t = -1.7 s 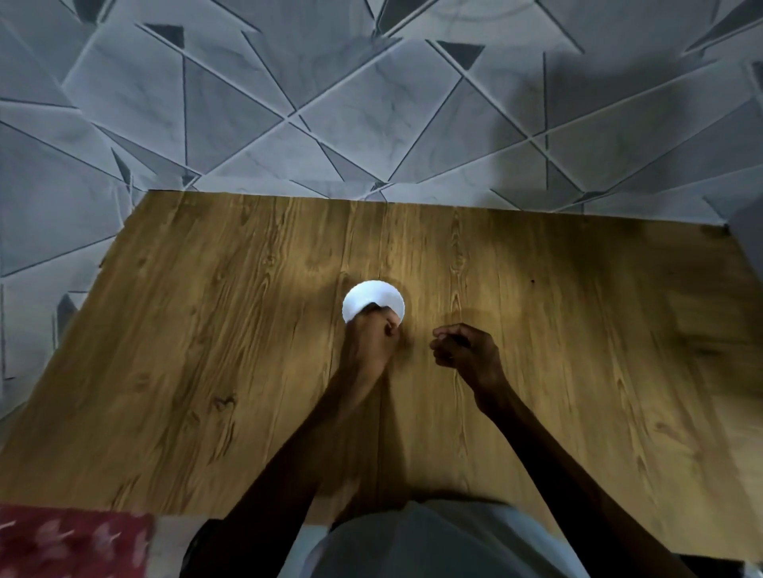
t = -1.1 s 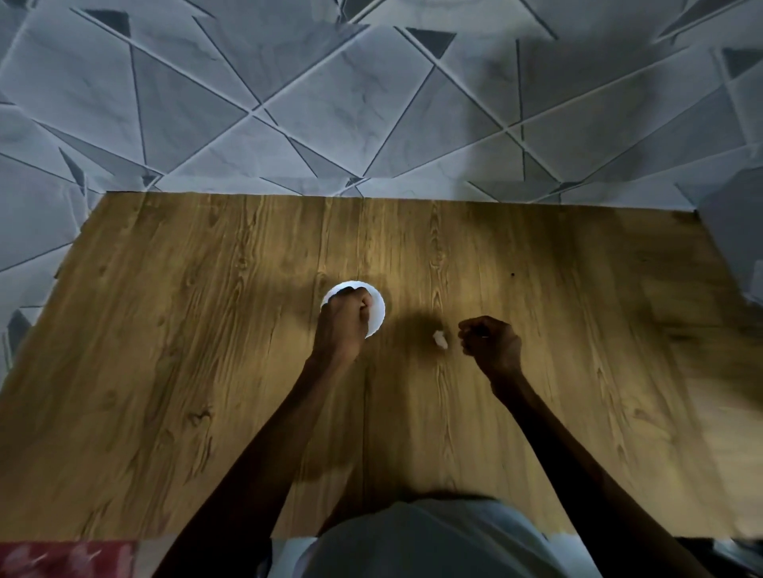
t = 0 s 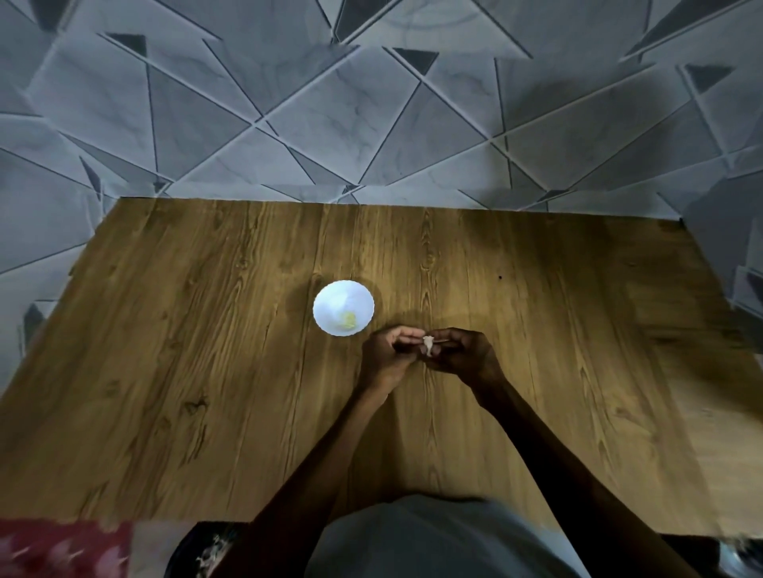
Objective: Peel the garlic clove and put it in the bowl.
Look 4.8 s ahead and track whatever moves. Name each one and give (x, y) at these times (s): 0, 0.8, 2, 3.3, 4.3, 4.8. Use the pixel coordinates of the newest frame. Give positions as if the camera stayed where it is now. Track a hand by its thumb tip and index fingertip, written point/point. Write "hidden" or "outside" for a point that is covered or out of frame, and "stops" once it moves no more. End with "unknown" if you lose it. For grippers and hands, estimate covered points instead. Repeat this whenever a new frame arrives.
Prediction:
white unpeeled garlic chunk: (428, 344) (439, 351) (436, 352) (445, 347) stops
left hand: (425, 348)/(423, 335) (430, 359)/(435, 339) (440, 357)/(431, 350) (427, 375)/(430, 368) (416, 398)/(406, 350) (412, 394)/(411, 356)
right hand: (427, 350)/(426, 339) (436, 350)/(436, 344) (433, 353)/(434, 350) (437, 378)/(435, 368) (440, 370)/(442, 375) (441, 369)/(442, 381)

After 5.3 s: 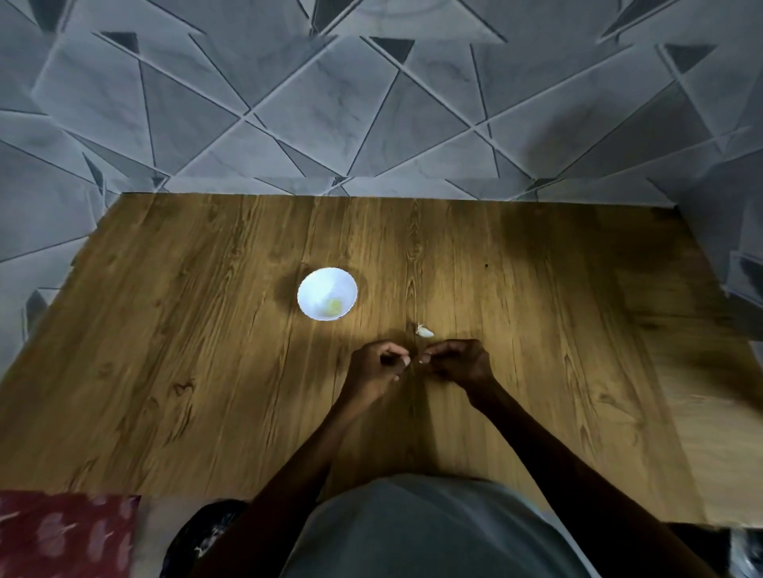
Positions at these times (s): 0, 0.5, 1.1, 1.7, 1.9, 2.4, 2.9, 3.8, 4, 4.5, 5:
small garlic clove: (405, 360) (415, 355) (419, 355) (415, 353) (414, 354) (416, 349) (417, 349) (415, 350) (415, 350) (413, 352) (414, 357)
right hand: (429, 359)/(429, 357) (423, 356)/(424, 350) (420, 360)/(420, 351) (414, 359)/(413, 349) (414, 356)/(413, 346) (421, 352)/(418, 342) (423, 355)/(422, 343) (417, 352)/(420, 342) (417, 350)/(420, 342) (424, 348)/(415, 342) (421, 355)/(414, 348)

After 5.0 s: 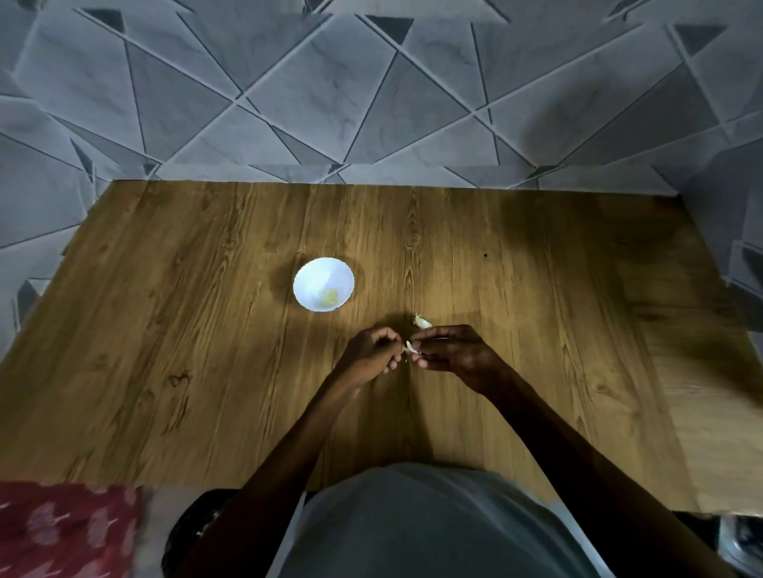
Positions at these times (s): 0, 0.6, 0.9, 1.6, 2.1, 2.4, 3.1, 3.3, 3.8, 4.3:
right hand: (418, 347)/(411, 339) (422, 349)/(419, 341) (418, 350)/(418, 339) (415, 350)/(420, 337) (415, 343)/(420, 332) (418, 343)/(416, 333) (411, 344)/(409, 338) (411, 343)/(410, 340) (416, 340)/(412, 342) (424, 345)/(422, 351)

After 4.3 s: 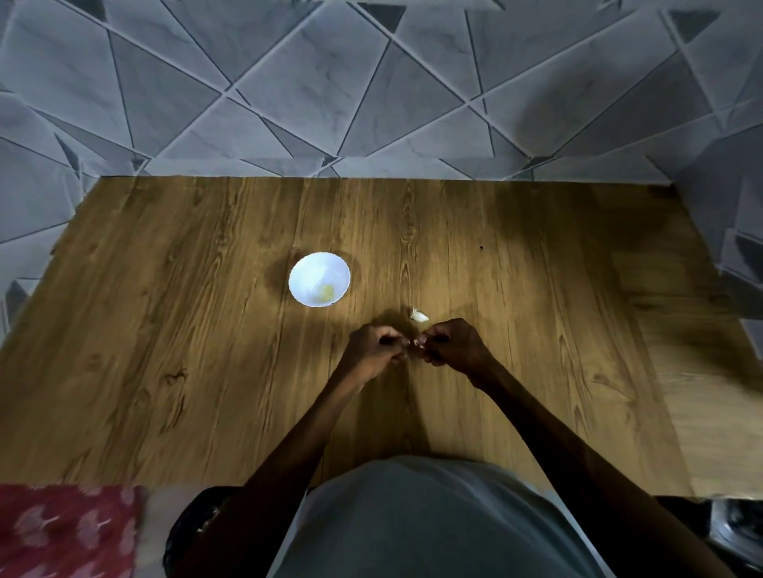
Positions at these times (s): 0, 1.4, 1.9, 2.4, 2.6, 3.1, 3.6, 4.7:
left hand: (404, 342)/(405, 342) (391, 348)/(404, 351) (392, 350)/(405, 348) (409, 350)/(411, 345) (408, 349)/(405, 345) (370, 337)/(371, 335) (383, 343)/(387, 339) (412, 353)/(415, 351)
right hand: (422, 338)/(420, 344) (419, 341)/(417, 347) (422, 344)/(417, 349) (417, 343)/(416, 350) (409, 345)/(409, 352) (415, 341)/(411, 344) (419, 346)/(420, 338) (432, 354)/(433, 338)

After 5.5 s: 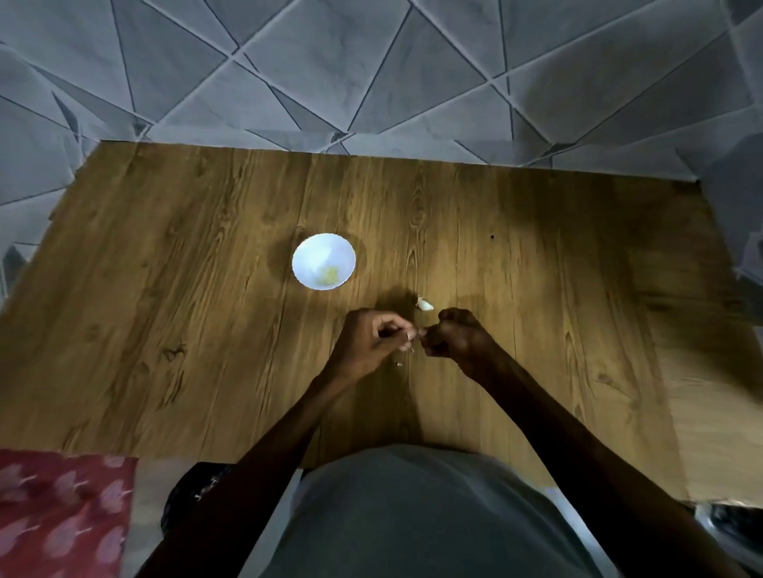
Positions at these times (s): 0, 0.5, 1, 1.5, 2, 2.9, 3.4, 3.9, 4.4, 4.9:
small garlic clove: (417, 333) (411, 330) stops
right hand: (424, 339)/(430, 324) (422, 321)/(433, 315) (419, 338)/(419, 330) (423, 332)/(417, 327) (415, 327)/(411, 325) (410, 327)/(405, 331) (414, 326)/(411, 333) (414, 327)/(413, 329) (408, 332)/(407, 335) (410, 330)/(411, 335)

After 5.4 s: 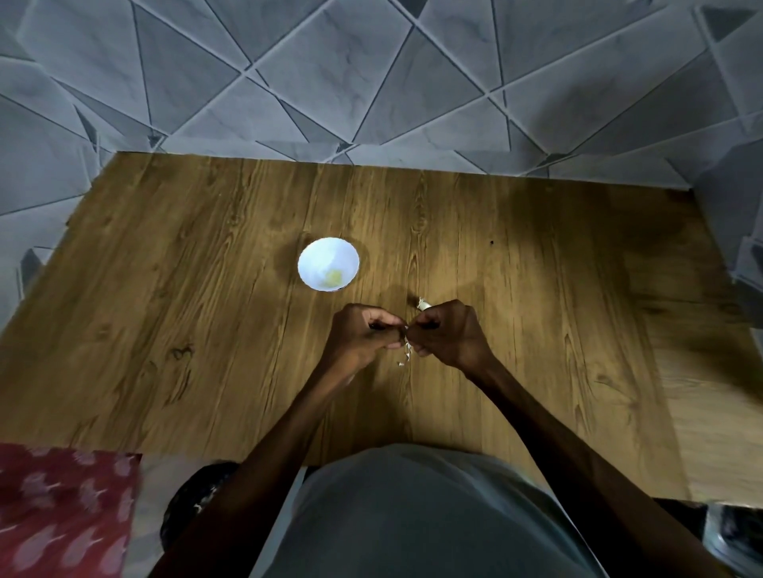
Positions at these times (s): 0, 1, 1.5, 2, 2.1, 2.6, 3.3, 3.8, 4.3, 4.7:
right hand: (411, 330)/(411, 336) (417, 326)/(413, 328) (417, 328)/(414, 332) (422, 347)/(423, 351) (419, 350)/(428, 351) (424, 341)/(417, 335) (419, 328)/(415, 330) (420, 326)/(414, 328) (418, 330)/(414, 327) (416, 325)/(415, 326)

